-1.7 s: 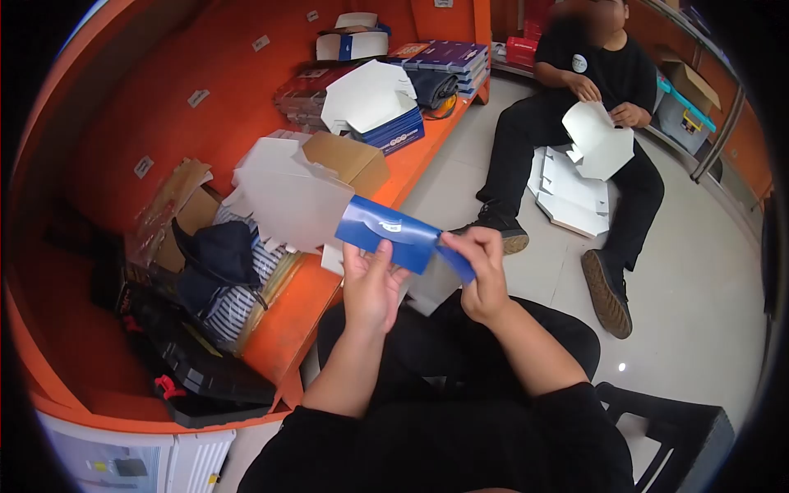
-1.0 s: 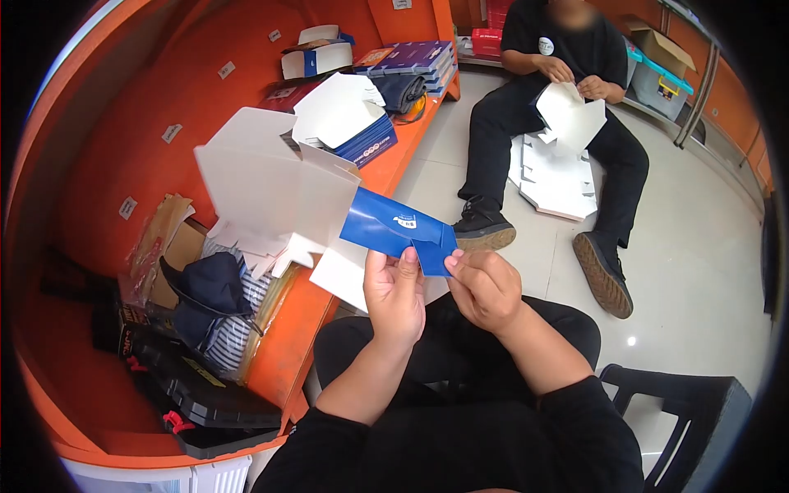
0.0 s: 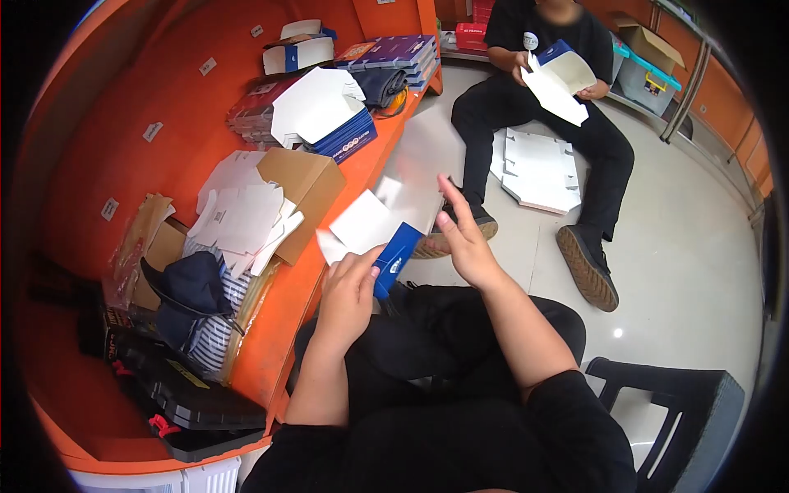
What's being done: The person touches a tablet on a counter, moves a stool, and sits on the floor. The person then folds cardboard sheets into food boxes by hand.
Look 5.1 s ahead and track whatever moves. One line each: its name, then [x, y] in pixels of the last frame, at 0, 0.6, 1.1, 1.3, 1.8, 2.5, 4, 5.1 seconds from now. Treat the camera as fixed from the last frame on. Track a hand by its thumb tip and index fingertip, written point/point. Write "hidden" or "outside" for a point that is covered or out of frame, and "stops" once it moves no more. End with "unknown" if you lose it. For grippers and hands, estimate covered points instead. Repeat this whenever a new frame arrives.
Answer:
blue and white cardboard food box: [385, 228] [382, 200] [396, 189] [388, 196] [405, 173] [413, 167] [347, 299] [399, 297]
left hand: [375, 271]/[380, 249] [385, 257]/[392, 245] [392, 247]/[398, 234] [391, 246]/[397, 230] [407, 252]/[415, 234] [449, 259]/[454, 218] [353, 359]/[339, 355] [384, 309]/[386, 309]
right hand: [441, 213]/[437, 182] [420, 240]/[421, 211] [435, 234]/[432, 214] [445, 226]/[435, 212] [455, 220]/[444, 211] [454, 210]/[452, 184] [375, 338]/[361, 304] [422, 277]/[426, 268]

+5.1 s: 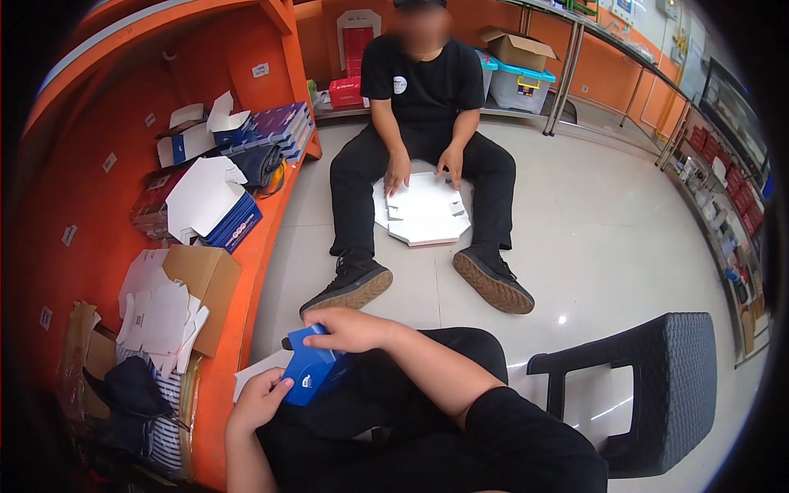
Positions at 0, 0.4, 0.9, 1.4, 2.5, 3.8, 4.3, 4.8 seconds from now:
blue and white cardboard food box: [300, 367] [299, 365] [266, 364] [247, 329] [240, 315] [256, 299] [270, 290] [267, 293]
left hand: [292, 381]/[295, 380] [305, 365]/[311, 359] [293, 369]/[298, 359] [246, 350]/[222, 319] [239, 359]/[219, 336] [242, 332]/[236, 318] [258, 325]/[253, 312] [251, 328]/[243, 315]
right hand: [310, 345]/[314, 336] [316, 340]/[314, 328] [313, 363]/[305, 351] [308, 356]/[279, 327] [293, 364]/[269, 356] [296, 354]/[273, 343] [299, 351]/[280, 348] [295, 346]/[272, 325]

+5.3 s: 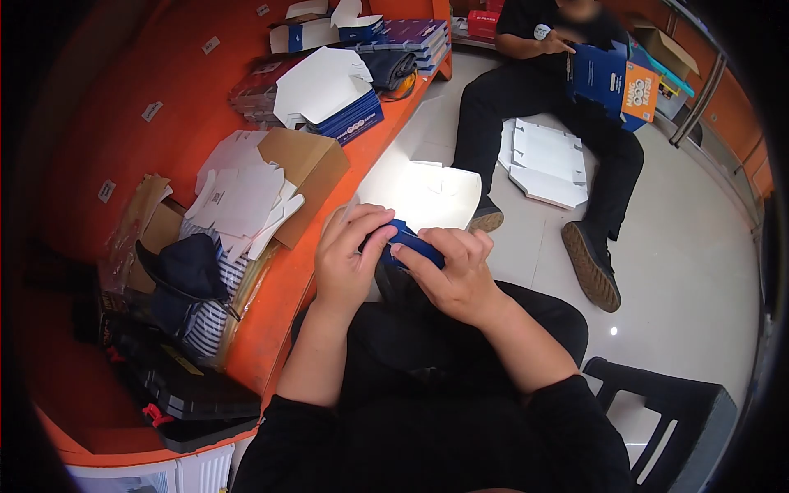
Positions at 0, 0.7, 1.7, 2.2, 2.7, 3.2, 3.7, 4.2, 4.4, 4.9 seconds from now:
blue and white cardboard food box: [417, 207] [371, 231] [400, 246] [411, 258] [364, 261] [333, 33] stops
left hand: [391, 233]/[389, 216] [313, 248]/[311, 234] [365, 268]/[356, 251] [351, 283]/[342, 266] [268, 341]/[278, 294] [304, 285]/[314, 271] [369, 268]/[370, 248] [421, 270]/[414, 257] [415, 269]/[407, 260] [415, 270]/[408, 260]
right hand: [421, 269]/[401, 252] [438, 242]/[453, 186] [417, 272]/[400, 242] [407, 285]/[400, 248] [398, 243]/[390, 233] [330, 64]/[340, 70] [517, 166]/[530, 165] [532, 194]/[539, 186] [535, 196]/[538, 190] [536, 181]/[535, 179]

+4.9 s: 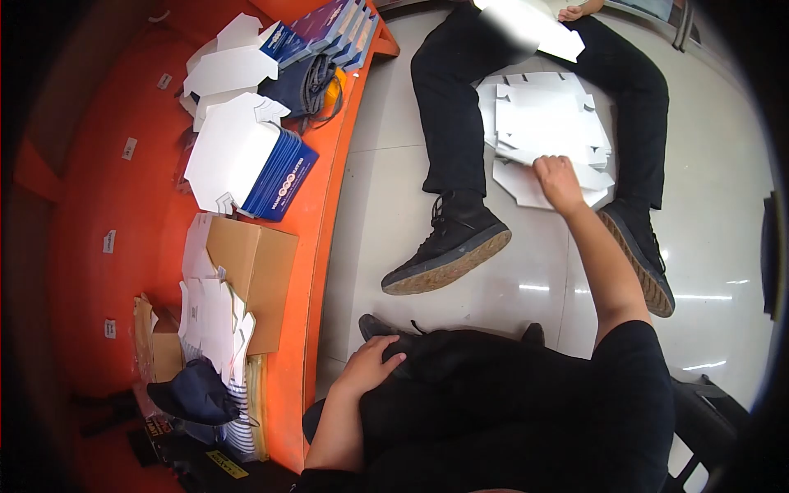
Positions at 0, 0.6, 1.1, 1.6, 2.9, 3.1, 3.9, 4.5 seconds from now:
blue and white cardboard food box: [546, 121] [571, 94] [395, 350] [344, 437] [292, 386] [243, 384] [243, 353] [260, 327]
left hand: [403, 356]/[396, 338] [400, 360]/[391, 340] [291, 482]/[216, 409] [270, 476]/[274, 464] [282, 452]/[275, 415] [291, 446]/[267, 426] [254, 488]/[249, 453] [220, 416]/[231, 384]
right hand: [543, 172]/[540, 168] [590, 81]/[592, 78] [143, 469]/[139, 449] [215, 481]/[227, 460] [296, 470]/[283, 396] [304, 447]/[294, 433] [319, 409]/[310, 399] [324, 401]/[322, 403]

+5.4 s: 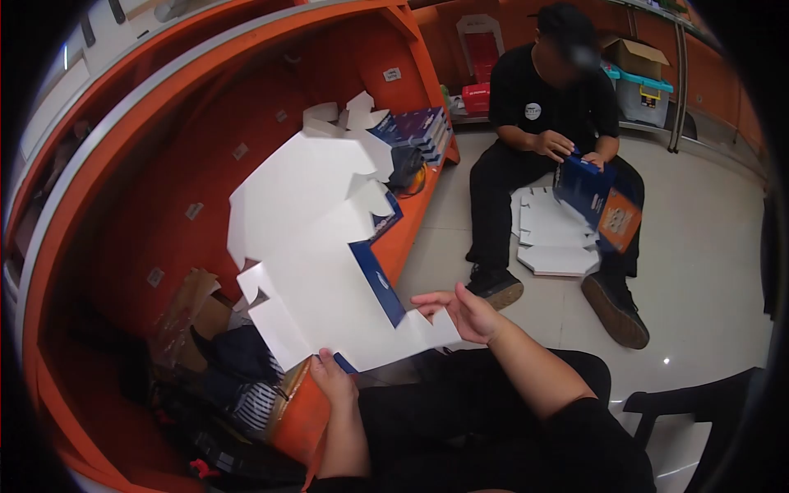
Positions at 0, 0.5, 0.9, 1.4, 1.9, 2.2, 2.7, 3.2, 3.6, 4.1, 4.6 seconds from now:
blue and white cardboard food box: [327, 253] [355, 270] [340, 297] [405, 294] [407, 282] [399, 293] [358, 289] [381, 270] [354, 293] [337, 282] [329, 275]
left hand: [320, 348]/[330, 341] [307, 383]/[333, 328] [310, 341]/[333, 319] [380, 339]/[374, 322] [334, 330]/[354, 304] [341, 312]/[358, 301] [319, 305]/[326, 300] [312, 322]/[312, 314] [373, 305]/[367, 283] [399, 304]/[390, 285] [412, 306]/[413, 294]
right hand: [461, 283]/[416, 300] [459, 268]/[447, 256] [440, 306]/[419, 296] [476, 265]/[440, 269] [445, 277]/[440, 281] [440, 278]/[431, 287] [465, 261]/[433, 271] [442, 295]/[430, 276] [435, 310]/[429, 292] [439, 316]/[437, 303] [428, 316]/[434, 304]

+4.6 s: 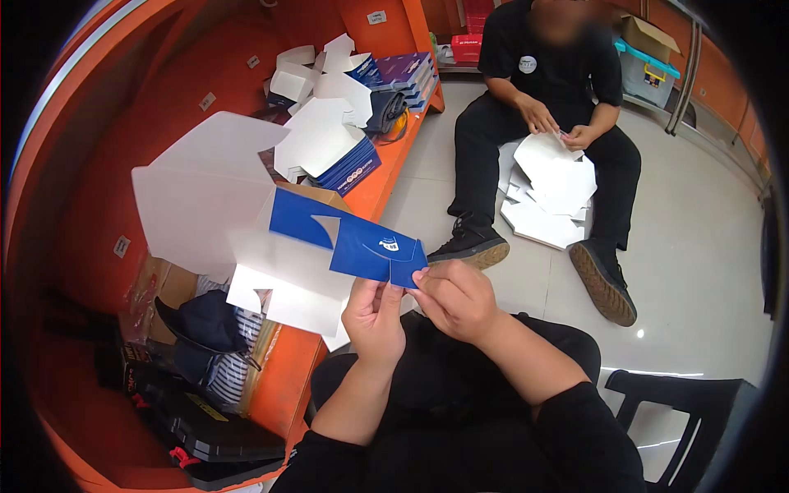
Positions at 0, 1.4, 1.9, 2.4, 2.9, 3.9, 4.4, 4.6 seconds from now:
blue and white cardboard food box: [290, 240] [385, 237] [396, 229] [382, 229] [370, 213] [357, 381] [312, 374] [305, 372]
left hand: [392, 278]/[393, 262] [382, 295]/[386, 280] [382, 296]/[387, 278] [388, 306]/[397, 287] [393, 302]/[400, 282] [320, 440]/[349, 438] [315, 408]/[315, 401] [304, 397]/[310, 386]
right hand: [412, 291]/[420, 277] [416, 274]/[419, 250] [416, 270]/[422, 241] [417, 277]/[412, 246] [424, 263]/[410, 243] [376, 320]/[375, 326] [403, 276]/[397, 268] [365, 368]/[342, 327]

